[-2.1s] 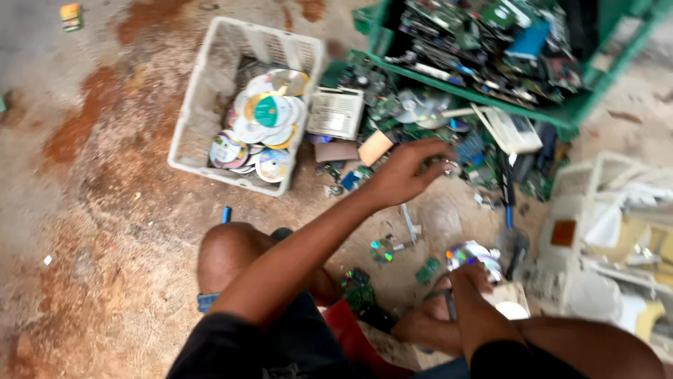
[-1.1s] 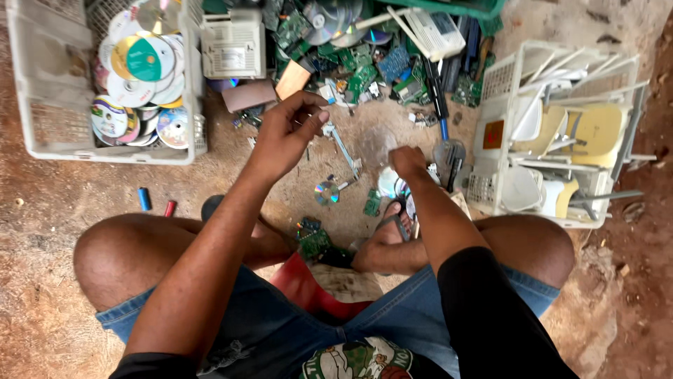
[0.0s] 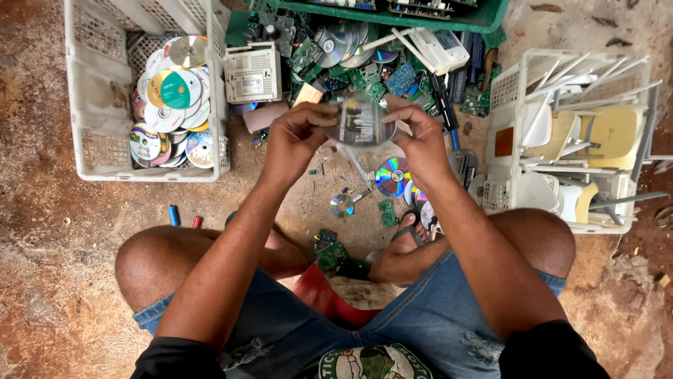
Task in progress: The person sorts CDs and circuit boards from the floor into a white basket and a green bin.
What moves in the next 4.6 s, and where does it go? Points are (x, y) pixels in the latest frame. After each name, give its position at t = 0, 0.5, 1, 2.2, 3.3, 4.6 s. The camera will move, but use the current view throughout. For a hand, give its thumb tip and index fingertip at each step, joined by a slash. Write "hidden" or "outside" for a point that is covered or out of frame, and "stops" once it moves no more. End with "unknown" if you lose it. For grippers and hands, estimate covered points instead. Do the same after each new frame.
grey printed CD: (360, 123) (365, 114) (345, 113) (175, 134) (172, 138) (172, 138)
small black-label CD: (342, 205) (342, 205) (342, 205) (342, 205) (360, 114) (360, 118)
left hand: (334, 125)/(334, 123) (334, 119)/(336, 114) (300, 88)/(316, 96) (174, 132)/(171, 162) (335, 123)/(317, 113) (336, 121)/(341, 117)
right hand: (383, 129)/(385, 119) (390, 115)/(389, 95) (382, 115)/(377, 105) (376, 179)/(368, 166) (355, 139)/(374, 91) (374, 125)/(380, 117)

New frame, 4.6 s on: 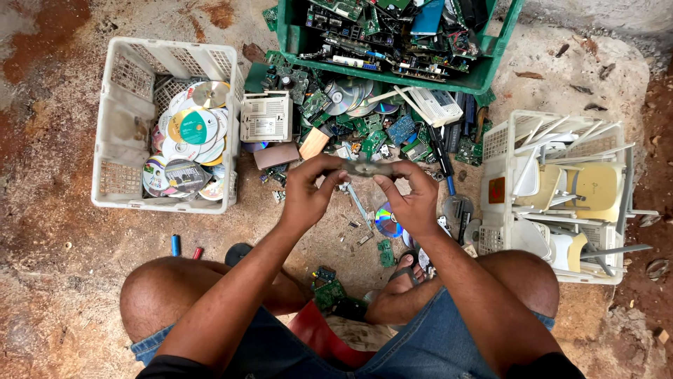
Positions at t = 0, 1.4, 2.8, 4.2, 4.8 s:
small black-label CD: (366, 168) (188, 170) (186, 186) stops
gold CD with purple underside: (390, 220) (388, 217) (371, 203) (360, 178) (361, 170)
left hand: (343, 168)/(348, 166) (199, 169)/(178, 182) (330, 161)/(326, 156) (349, 178)/(345, 173) (348, 172)/(345, 165)
right hand: (377, 173)/(383, 167) (387, 207)/(383, 193) (356, 212)/(378, 190) (388, 166)/(380, 163) (390, 158)/(379, 156)

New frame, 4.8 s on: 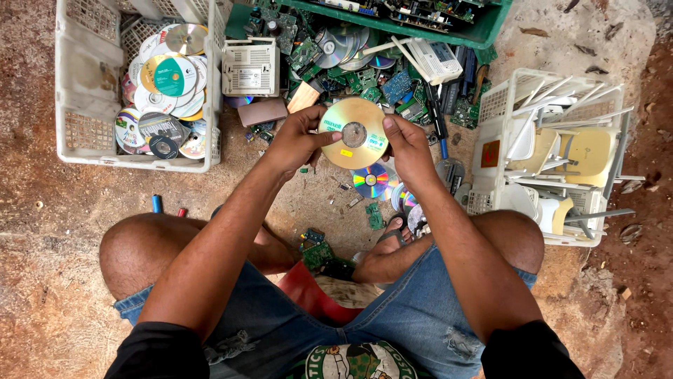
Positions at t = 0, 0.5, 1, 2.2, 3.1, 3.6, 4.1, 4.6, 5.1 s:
gold CD with purple underside: (354, 134) (353, 107) (351, 115) (180, 133) (188, 140) stops
CD with landscape picture: (370, 180) (370, 180) (370, 180) (370, 180) (373, 180) (347, 108) (361, 115) (361, 111) (367, 131)
left hand: (341, 134)/(337, 127) (328, 111)/(334, 103) (330, 117)/(333, 101) (189, 137)/(179, 149) (333, 139)/(332, 127) (330, 129)/(319, 103) (335, 128)/(339, 105) (335, 126)/(339, 105) (334, 123)/(349, 129)
right hand: (386, 121)/(374, 118) (389, 119)/(375, 107) (396, 122)/(386, 108) (371, 167)/(372, 138) (368, 199)/(376, 169) (373, 122)/(370, 109) (386, 132)/(384, 123) (382, 127)/(383, 119) (393, 123)/(388, 127)

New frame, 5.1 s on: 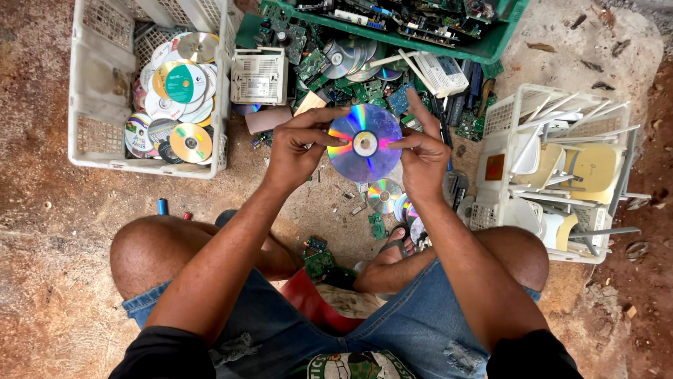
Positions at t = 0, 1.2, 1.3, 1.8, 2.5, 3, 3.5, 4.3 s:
CD with landscape picture: (365, 143) (193, 134) (196, 134) (190, 140) stops
small blue circuit board: (316, 244) (316, 244) (316, 244) (316, 244) (332, 222) (362, 151) (350, 142) (356, 135)
left hand: (333, 134)/(347, 141) (204, 139)/(204, 146) (206, 141)/(205, 149) (212, 82)/(196, 85) (314, 128)/(316, 125) (343, 155)/(347, 147) (333, 141)/(333, 135) (338, 138)/(342, 133)
right hand: (392, 135)/(387, 139) (378, 159)/(378, 149) (381, 163)/(377, 152) (331, 230)/(319, 217) (335, 222)/(334, 219) (371, 160)/(383, 147) (356, 155)/(367, 143) (371, 138)/(373, 140)

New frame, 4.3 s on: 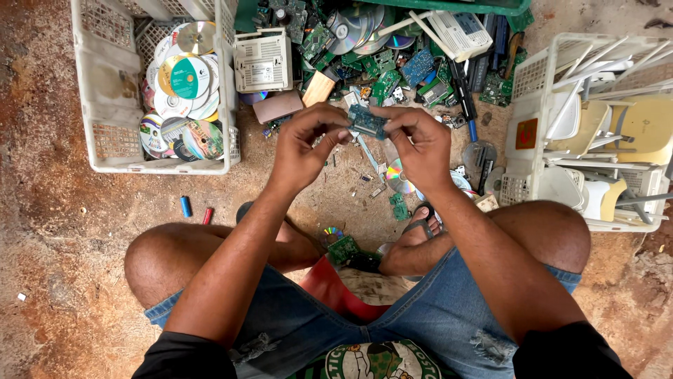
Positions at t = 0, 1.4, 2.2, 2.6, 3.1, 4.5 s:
small blue circuit board: (367, 122) outside hidden hidden hidden hidden
green circuit board: (343, 251) (343, 251) (334, 255) (339, 239) (355, 147) (356, 112)
left hand: (347, 127)/(351, 122) (350, 198)/(358, 166) (339, 187)/(349, 153) (337, 187)/(344, 150) (339, 149)/(328, 117) (332, 119)/(331, 110)
right hand: (385, 123)/(386, 126) outside (344, 255)/(328, 238) (348, 236)/(346, 226) (368, 154)/(366, 132) (388, 117)/(391, 99)

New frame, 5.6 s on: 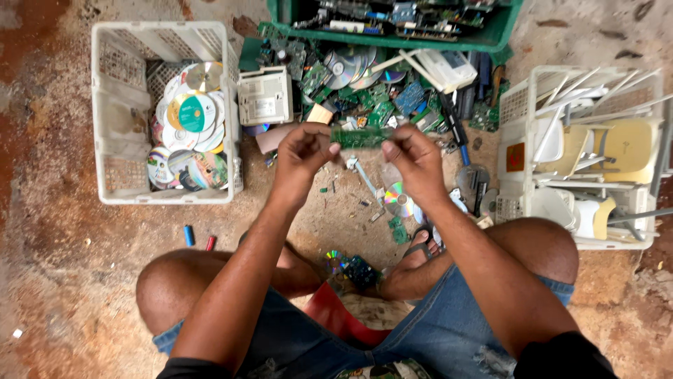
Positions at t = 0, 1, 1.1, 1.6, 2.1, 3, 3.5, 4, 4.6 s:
green circuit board: (361, 138) (411, 5) stops
larger blue circuit board: (360, 272) (360, 272) (360, 272) (340, 264) (332, 214) (343, 152) (350, 157) (342, 160) (359, 132)
left hand: (339, 147)/(336, 132) (360, 177)/(357, 166) (361, 174)/(357, 163) (356, 164)/(354, 154) (352, 166)/(346, 151) (328, 153)/(319, 125) (333, 148)/(339, 155) (327, 144)/(333, 150) (330, 143)/(323, 124)
right hand: (386, 144)/(386, 138) (401, 33)/(408, 27) (399, 60)/(406, 51) (352, 265)/(346, 258) (365, 202)/(360, 194) (381, 151)/(388, 133) (386, 142)/(387, 143) (385, 142)/(386, 149) (386, 140)/(394, 124)

